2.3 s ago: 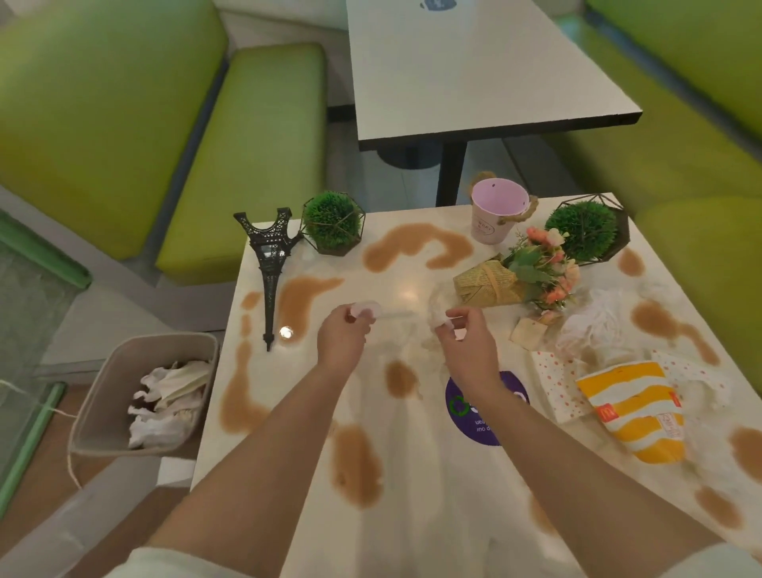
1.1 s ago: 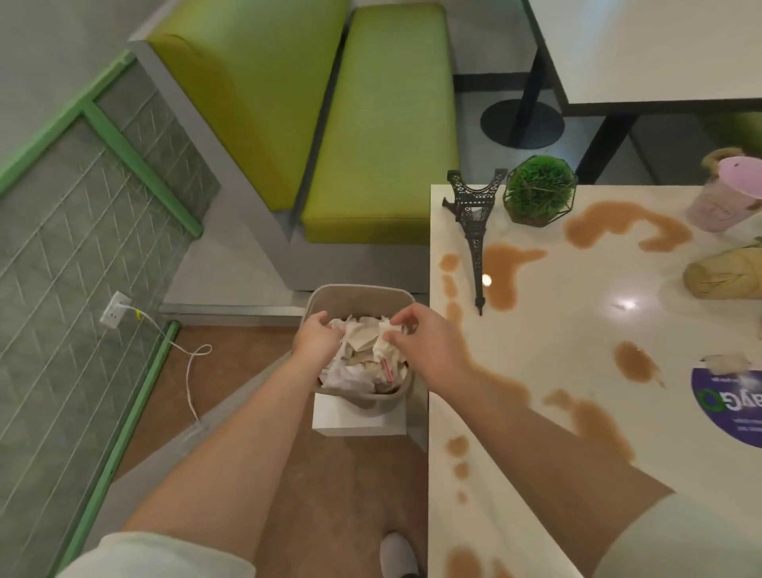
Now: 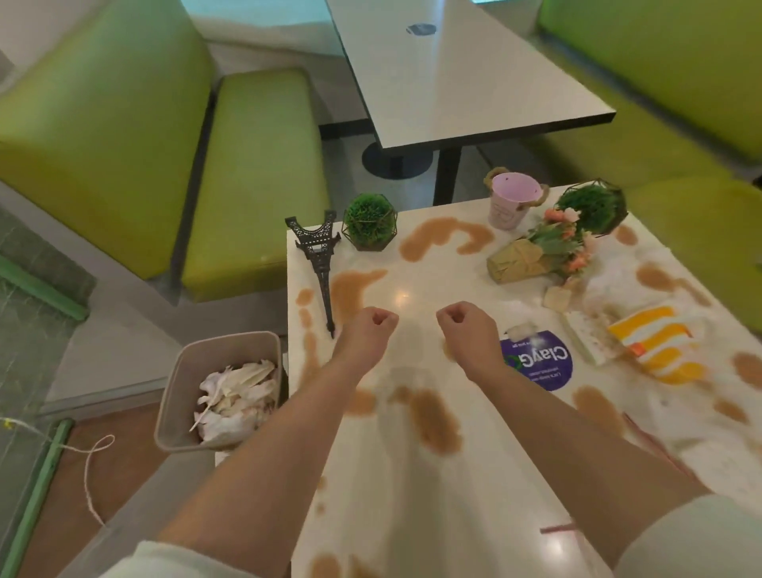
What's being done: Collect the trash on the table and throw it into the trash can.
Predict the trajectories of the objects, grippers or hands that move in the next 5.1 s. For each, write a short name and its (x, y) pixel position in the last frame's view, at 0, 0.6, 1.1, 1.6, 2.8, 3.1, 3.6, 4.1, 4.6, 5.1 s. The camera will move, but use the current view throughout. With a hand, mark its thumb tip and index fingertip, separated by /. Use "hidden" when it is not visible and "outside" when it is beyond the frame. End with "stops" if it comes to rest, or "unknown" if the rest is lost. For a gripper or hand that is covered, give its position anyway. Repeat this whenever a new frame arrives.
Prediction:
yellow striped paper cup: (657, 343) (657, 343) (625, 334) (663, 319) (359, 338) (308, 355) (229, 389) stops
polka-dot paper cup: (594, 336) (594, 336) (594, 336) (596, 334) (284, 355) (250, 391) (260, 406) stops
red straw: (560, 528) (560, 528) (560, 528) (560, 528) (560, 528) (560, 528) (560, 528) (560, 528) (560, 528) (596, 521)
left hand: (395, 312)/(394, 320) (513, 316)/(508, 323) (572, 335)/(572, 345) (591, 342)/(569, 350) (260, 352)/(259, 349) (217, 386)/(203, 379) (206, 368)/(215, 365) (372, 361)/(373, 362) (607, 453)/(594, 446) (696, 549)/(652, 486)
right hand: (444, 310)/(439, 316) (602, 339)/(598, 316) (633, 351)/(656, 319) (706, 319)/(702, 309) (366, 333)/(377, 326) (306, 348)/(316, 343) (269, 387)/(282, 373) (432, 387)/(429, 389) (693, 494)/(675, 511) outside

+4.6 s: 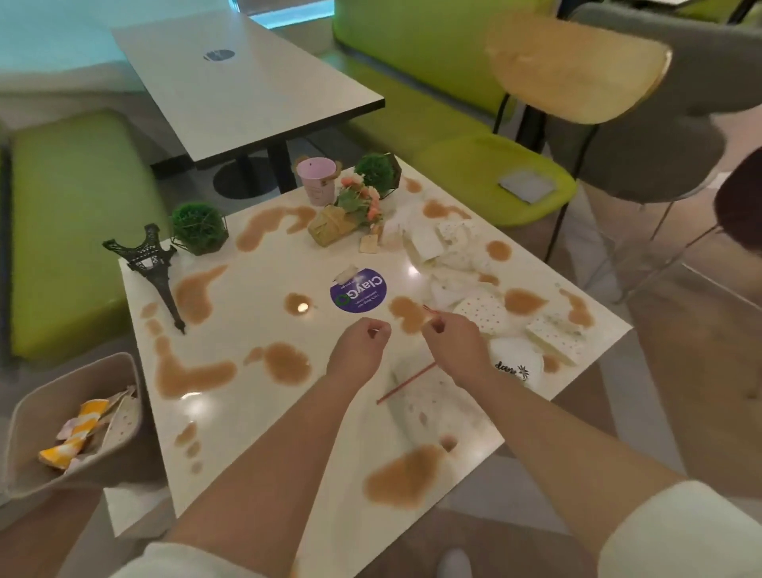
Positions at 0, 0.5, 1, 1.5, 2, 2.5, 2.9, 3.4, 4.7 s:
red straw: (407, 383) (420, 374) (433, 366) (387, 326) (228, 362) (58, 402) hidden hidden hidden
white paper cup with black lettering: (516, 364) (507, 361) (498, 367) (458, 313) (300, 330) (158, 373) (113, 381) (106, 389) (106, 389)
large white napkin: (431, 399) (431, 399) (431, 399) (431, 399) (431, 399) (431, 399) (431, 399) (431, 399) (425, 373)
left hand: (386, 325)/(384, 327) (464, 367)/(434, 341) (422, 368)/(420, 359) (384, 330)/(383, 326) (229, 368)/(220, 340) (69, 417)/(65, 410) (22, 422)/(25, 416) (99, 391)/(106, 392) (453, 405)/(416, 336)
right hand: (432, 325)/(426, 341) (516, 379)/(519, 350) (511, 375)/(515, 353) (469, 311)/(475, 303) (301, 330)/(310, 325) (150, 367)/(164, 363) (97, 381)/(113, 375) (167, 369)/(169, 370) (450, 358)/(437, 357)

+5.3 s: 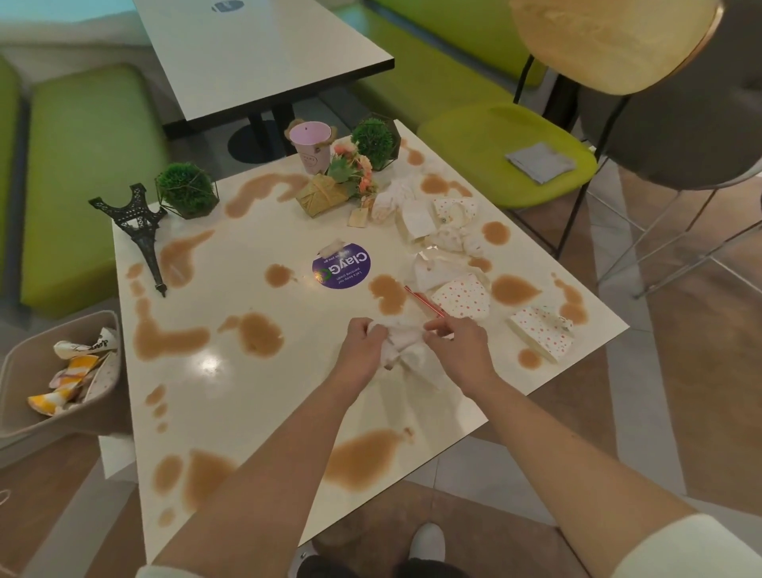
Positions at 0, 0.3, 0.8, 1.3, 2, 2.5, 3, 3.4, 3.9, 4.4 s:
large white napkin: (399, 343) (369, 346) (290, 336) (144, 332) (67, 389) (75, 384) (82, 379) stops
plain white paper cup: (429, 364) (422, 352) (368, 334) (196, 317) (90, 342) (102, 370) stops
left hand: (378, 325)/(379, 326) (364, 333)/(358, 331) (296, 329)/(291, 335) (137, 329)/(132, 313) (17, 371)/(4, 378) (36, 345)/(49, 345) (246, 304)/(252, 308) (403, 307)/(401, 309) (433, 303)/(431, 316) (436, 304)/(437, 322)
right hand: (426, 334)/(426, 326) (424, 364)/(450, 337) (376, 334)/(394, 309) (189, 320)/(214, 312) (68, 356)/(80, 340) (98, 356)/(104, 350) (298, 314)/(293, 307) (454, 319)/(447, 313) (488, 308)/(494, 299) (461, 296)/(484, 284)

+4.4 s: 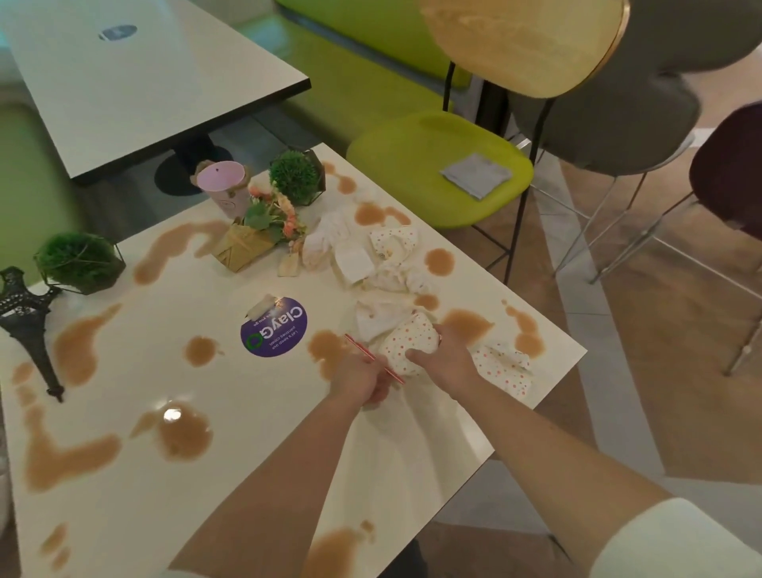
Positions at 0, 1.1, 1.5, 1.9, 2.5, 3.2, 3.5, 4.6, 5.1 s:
red straw: (374, 359) (159, 404) outside outside hidden hidden hidden hidden hidden
polka-dot paper cup: (408, 342) (235, 408) (40, 477) outside outside stops
polka-dot paper cup: (502, 368) (502, 368) (502, 368) (502, 368) (502, 368) (502, 368) (502, 368) (487, 364) (456, 330)
crumpled white tissue: (377, 318) (377, 318) (377, 318) (377, 318) (377, 318) (377, 318) (377, 318) (394, 327) (370, 318)
left hand: (382, 359)/(387, 379) (154, 450)/(152, 434) outside outside outside (118, 430)/(135, 428) (295, 394)/(300, 388) (402, 336)/(387, 315) (357, 304)/(353, 307)
right hand: (408, 349)/(432, 326) (239, 411)/(251, 402) outside/(25, 486) outside outside (193, 426)/(194, 423) (356, 402)/(353, 395) (513, 361)/(508, 354) (478, 327)/(482, 324)

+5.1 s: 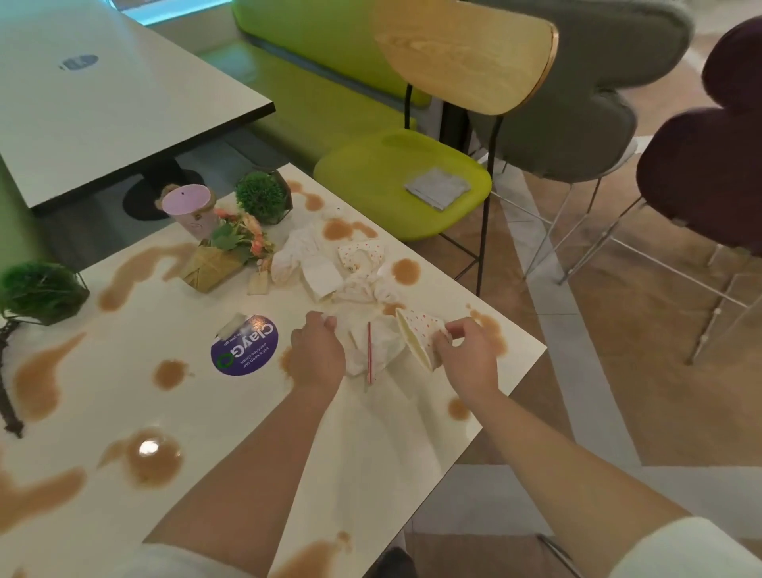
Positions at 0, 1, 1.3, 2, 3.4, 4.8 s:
polka-dot paper cup: (423, 336) (134, 467) outside outside stops
crumpled white tissue: (336, 330) (26, 518) outside outside outside outside
red straw: (369, 352) (369, 352) (369, 352) (369, 352) (369, 352) (319, 331)
left hand: (323, 317)/(320, 321) (5, 542)/(14, 523) outside outside (249, 436)/(260, 426) (329, 360)/(328, 350)
right hand: (440, 332)/(444, 328) (128, 492)/(135, 474) outside outside (305, 427)/(298, 418) (376, 356)/(380, 357)

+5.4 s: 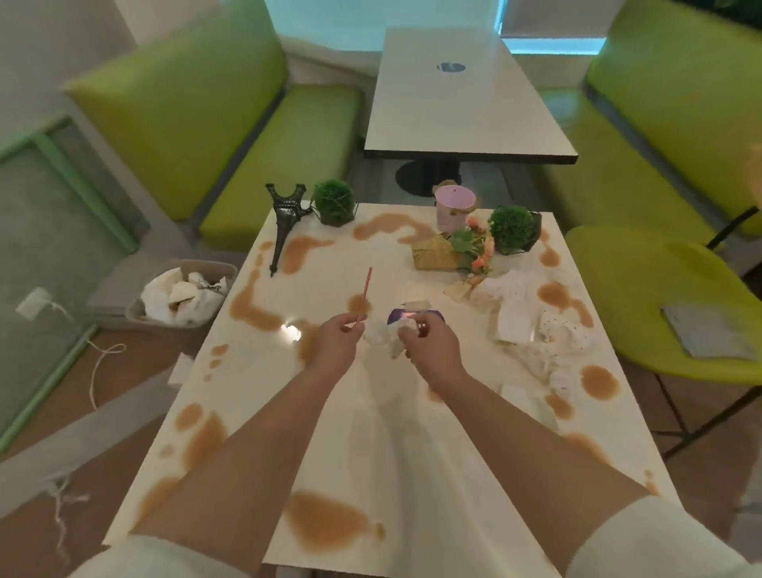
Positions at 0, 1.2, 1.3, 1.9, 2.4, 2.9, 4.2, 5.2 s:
red straw: (364, 294) (140, 272) (142, 270) hidden hidden hidden hidden hidden
crumpled white tissue: (388, 334) (197, 298) (201, 296) (194, 269) stops
plain white paper cup: (526, 405) (526, 405) (526, 405) (526, 405) (526, 405) hidden (499, 347) (327, 294)
stained crumpled tissue: (562, 380) (562, 380) (562, 380) (562, 380) (562, 380) (562, 380) (557, 378) (359, 302)
left hand: (359, 321)/(364, 315) (136, 288)/(147, 282) (140, 286)/(150, 281) (147, 270)/(154, 272) (259, 276)/(262, 282) (412, 337)/(415, 341) (492, 345)/(483, 325) (312, 289)/(310, 284)
right hand: (405, 328)/(403, 324) (192, 272)/(198, 269) (195, 265)/(200, 262) (182, 270)/(188, 272) (294, 283)/(294, 287) (459, 363)/(457, 358) (562, 388)/(569, 373) (358, 286)/(366, 294)

